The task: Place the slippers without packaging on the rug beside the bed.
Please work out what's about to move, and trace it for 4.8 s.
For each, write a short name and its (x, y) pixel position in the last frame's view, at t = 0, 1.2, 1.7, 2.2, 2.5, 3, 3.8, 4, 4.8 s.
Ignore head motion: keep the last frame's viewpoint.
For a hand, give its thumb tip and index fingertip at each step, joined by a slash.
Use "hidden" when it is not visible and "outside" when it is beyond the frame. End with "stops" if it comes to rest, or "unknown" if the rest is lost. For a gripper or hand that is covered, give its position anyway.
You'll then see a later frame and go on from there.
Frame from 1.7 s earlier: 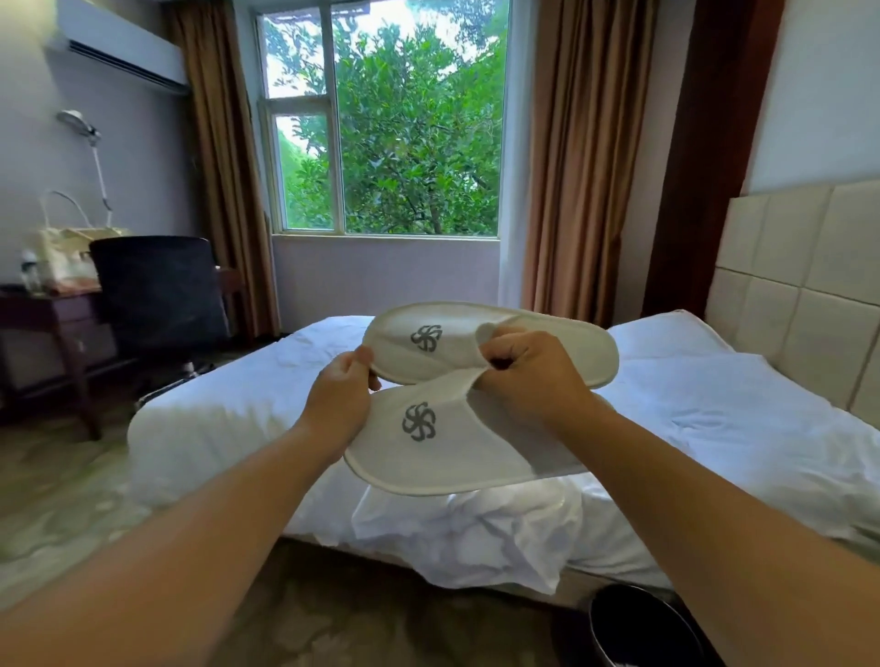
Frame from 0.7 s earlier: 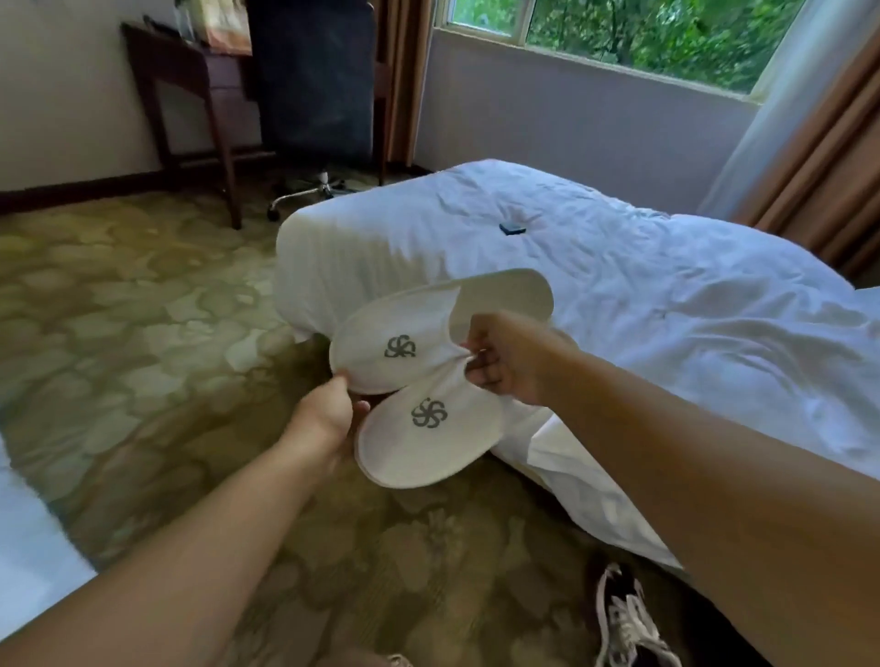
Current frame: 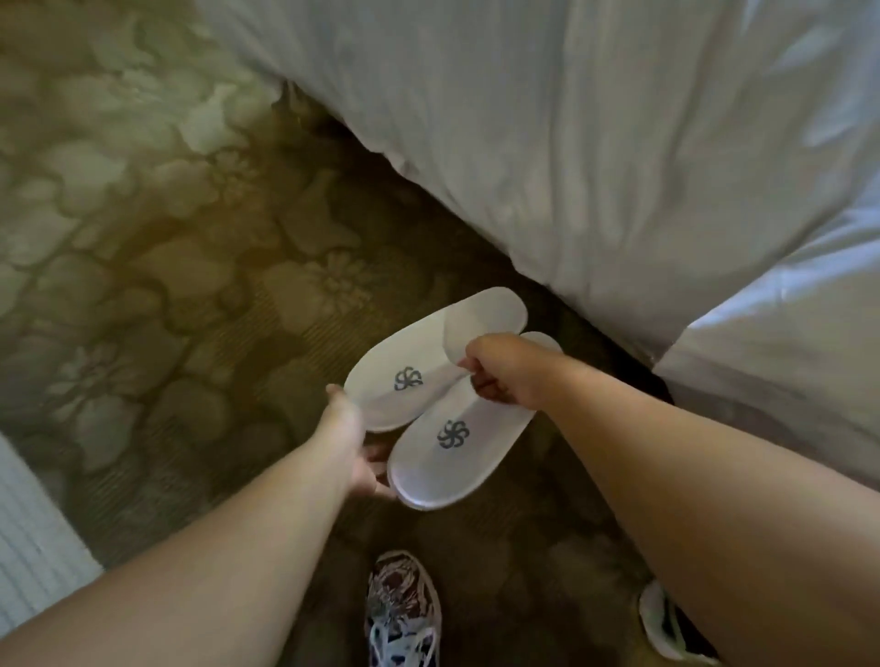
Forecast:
white slipper with white trim: (433, 358) (488, 386) (485, 386) (475, 378) (468, 373) stops
white slipper with white trim: (470, 424) (522, 424) (522, 424) (522, 424) (522, 424) (522, 424) (527, 425) (527, 426) (510, 413)
left hand: (335, 381)/(376, 421) (417, 381)/(442, 403) (417, 382)/(455, 388) (406, 379)/(433, 394) (399, 382)/(424, 403) (397, 376)/(419, 400) (453, 428)/(503, 443) (447, 426)/(493, 445) (436, 413)/(461, 435)
right hand: (469, 363)/(463, 374) (510, 287)/(540, 320) (500, 292)/(535, 320) (492, 287)/(519, 307) (482, 280)/(502, 288) (481, 276)/(510, 301) (523, 316)/(558, 342) (527, 323)/(562, 352) (517, 307)/(545, 336)

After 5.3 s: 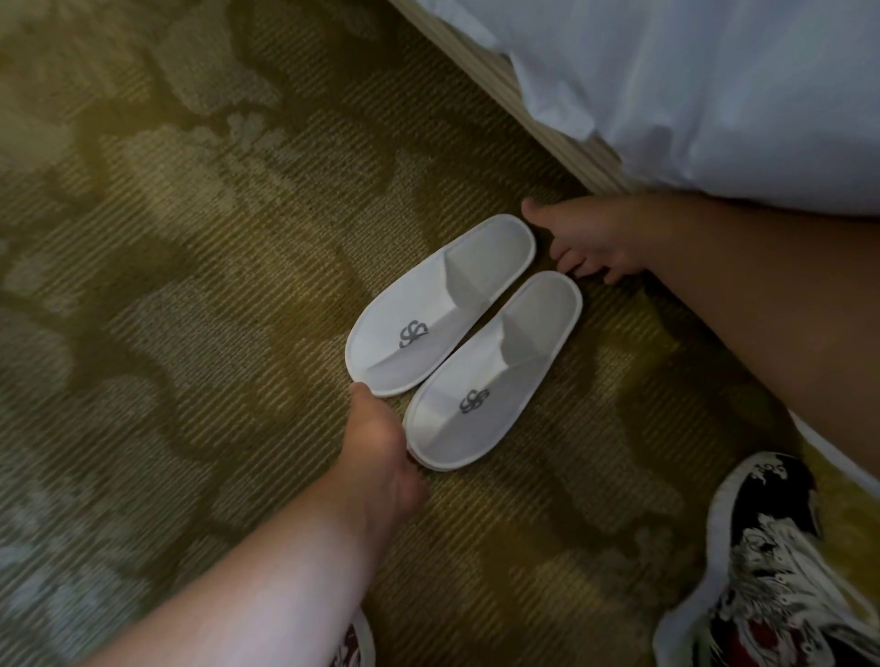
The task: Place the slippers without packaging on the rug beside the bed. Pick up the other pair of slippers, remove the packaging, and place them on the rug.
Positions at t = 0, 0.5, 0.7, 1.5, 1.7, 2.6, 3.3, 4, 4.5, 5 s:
left hand: (374, 370)/(432, 391) (367, 362)/(419, 377) (374, 356)/(432, 362) (308, 311)/(375, 333) (311, 325)/(387, 336) (366, 356)/(407, 393) unknown
right hand: (517, 205)/(560, 256) (521, 194)/(566, 257) (518, 189)/(564, 252) (478, 147)/(524, 212) (480, 146)/(528, 204) (566, 189)/(579, 270) unknown

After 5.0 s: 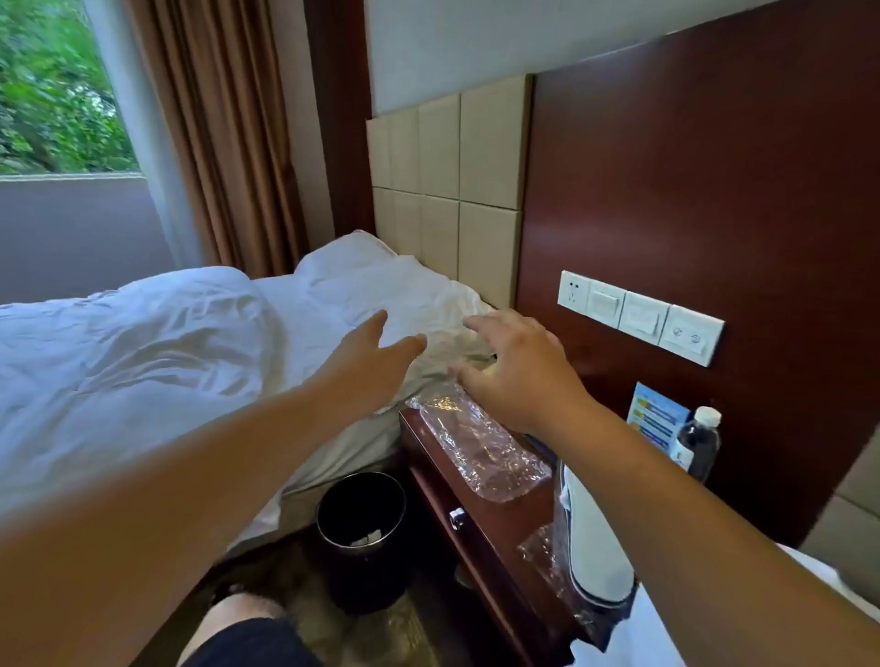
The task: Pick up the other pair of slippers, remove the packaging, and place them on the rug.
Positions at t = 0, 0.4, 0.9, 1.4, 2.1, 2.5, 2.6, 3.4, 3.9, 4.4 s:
white slipper with dark trim: (597, 529) (597, 529) (602, 509) (475, 391) (391, 397) (357, 401) (359, 392) (343, 393) (324, 346) (351, 392)
left hand: (420, 329)/(384, 302) (505, 396)/(484, 343) (492, 447)/(491, 384) (454, 415)/(441, 357) (373, 384)/(373, 377) (330, 387)/(323, 380) (316, 384)/(323, 375) (329, 378)/(322, 354) (361, 382)/(384, 354) (360, 423)/(381, 406)
right hand: (451, 361)/(464, 314) (558, 460)/(580, 422) (575, 547)/(609, 499) (484, 434)/(485, 410) (403, 382)/(427, 375) (408, 379)/(399, 381) (418, 375)/(408, 380) (406, 366)/(397, 360) (373, 325)/(382, 329) (385, 367)/(392, 348)

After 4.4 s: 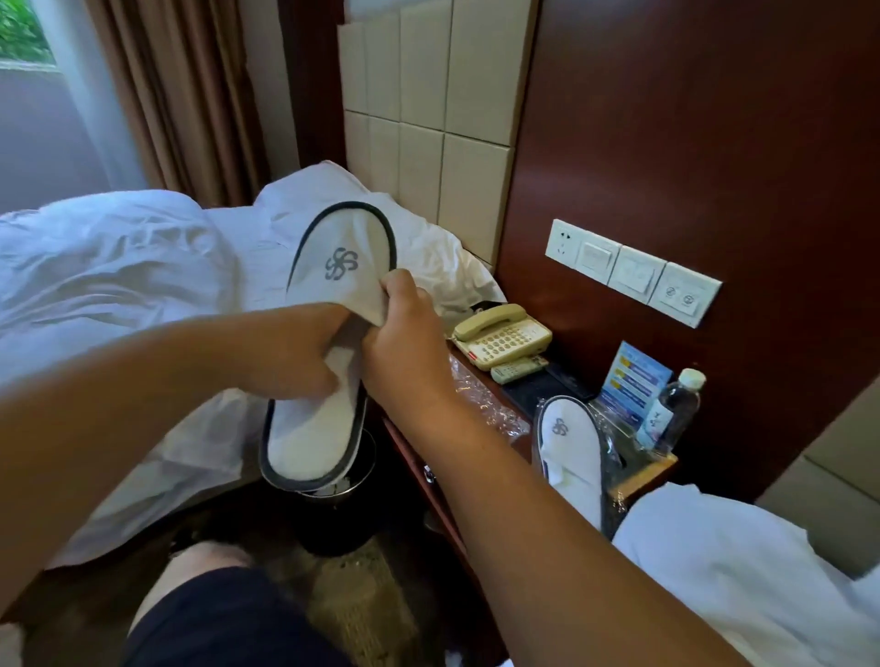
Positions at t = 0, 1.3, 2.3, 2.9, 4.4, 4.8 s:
white slipper with dark trim: (330, 344) (351, 350) outside outside outside outside
white slipper with dark trim: (571, 465) (572, 471) (116, 171) outside outside outside
left hand: (338, 378)/(361, 358) (339, 401)/(343, 386) (181, 205)/(59, 159) outside outside outside
right hand: (368, 315)/(377, 292) (552, 486)/(612, 462) (236, 199)/(232, 174) outside outside outside

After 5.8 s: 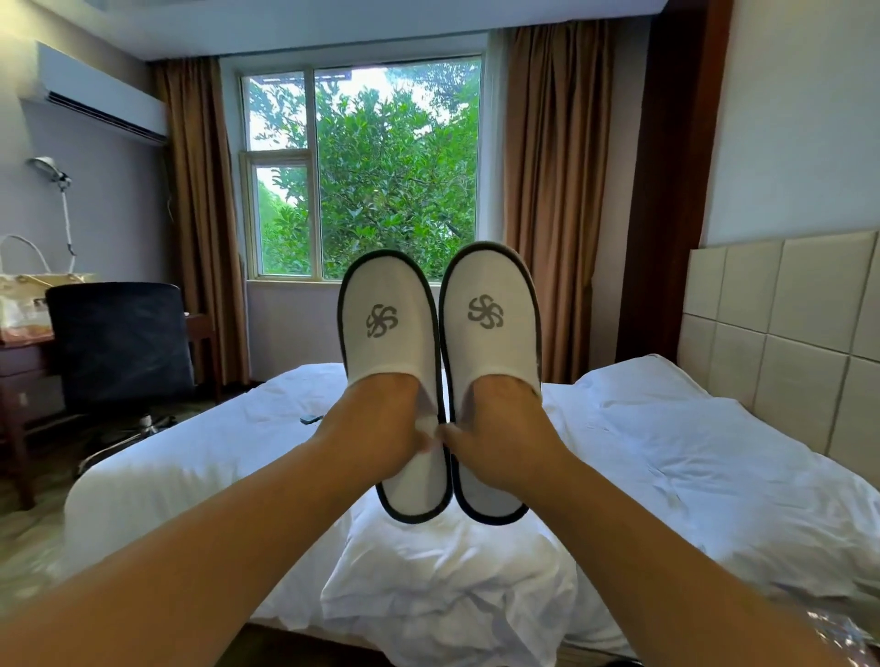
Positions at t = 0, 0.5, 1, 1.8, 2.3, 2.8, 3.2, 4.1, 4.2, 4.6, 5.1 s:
white slipper with dark trim: (393, 382) (411, 417) (388, 458) (385, 464) (312, 448) (270, 470) (211, 425) (56, 91) (18, 75) outside outside
white slipper with dark trim: (491, 380) (503, 398) (460, 372) (431, 370) (314, 352) (262, 412) (208, 380) (48, 33) (7, 12) outside outside
left hand: (427, 427)/(406, 405) (445, 474)/(453, 436) (349, 308)/(349, 333) (292, 326)/(313, 367) (175, 358)/(203, 381) (167, 432)/(189, 448) (121, 396)/(140, 425) outside outside outside outside
right hand: (436, 415)/(463, 415) (439, 408)/(479, 371) (419, 425)/(409, 370) (399, 414)/(383, 396) (330, 396)/(325, 413) (263, 435)/(258, 435) (233, 392)/(216, 399) (63, 68)/(46, 26) (26, 51)/(3, 11) outside outside

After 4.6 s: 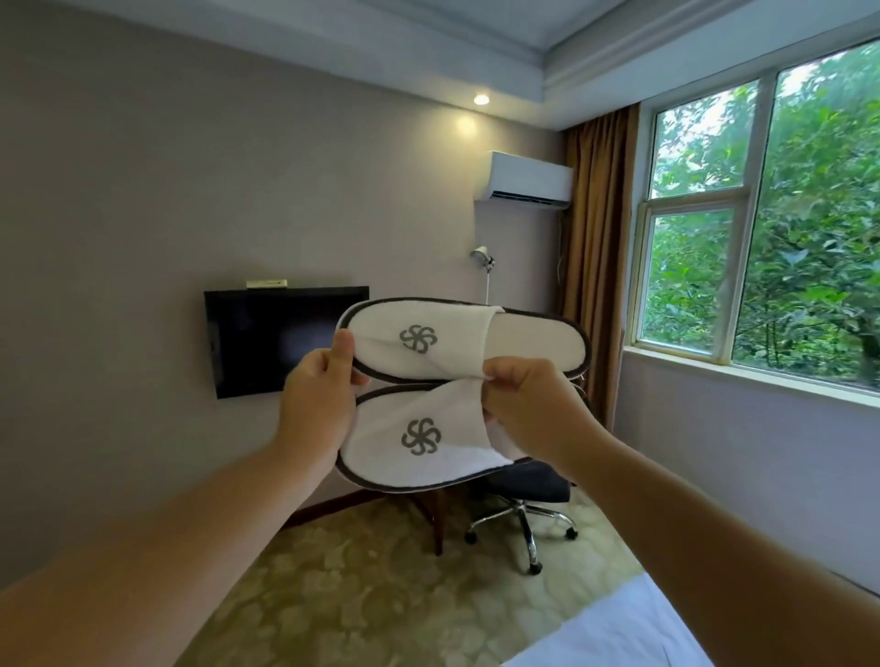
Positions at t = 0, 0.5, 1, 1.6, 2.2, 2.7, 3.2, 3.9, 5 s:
white slipper with dark trim: (461, 433) (405, 376) (384, 329) (444, 315) (543, 318) (604, 321) (660, 323) (729, 316) outside
white slipper with dark trim: (463, 341) (410, 313) (385, 283) (452, 281) (552, 289) (617, 294) (674, 301) (742, 297) outside
left hand: (336, 329)/(356, 368) (316, 312)/(332, 336) (315, 284)/(327, 290) (409, 275)/(415, 280) (521, 284)/(522, 282) (584, 288)/(589, 292) (646, 293)/(654, 297) (717, 295)/(720, 298) outside
right hand: (485, 389)/(474, 395) (411, 338)/(403, 333) (387, 299)/(377, 296) (454, 296)/(443, 296) (556, 304)/(551, 302) (610, 306)/(605, 306) (668, 312)/(661, 311) (743, 307)/(738, 309) outside

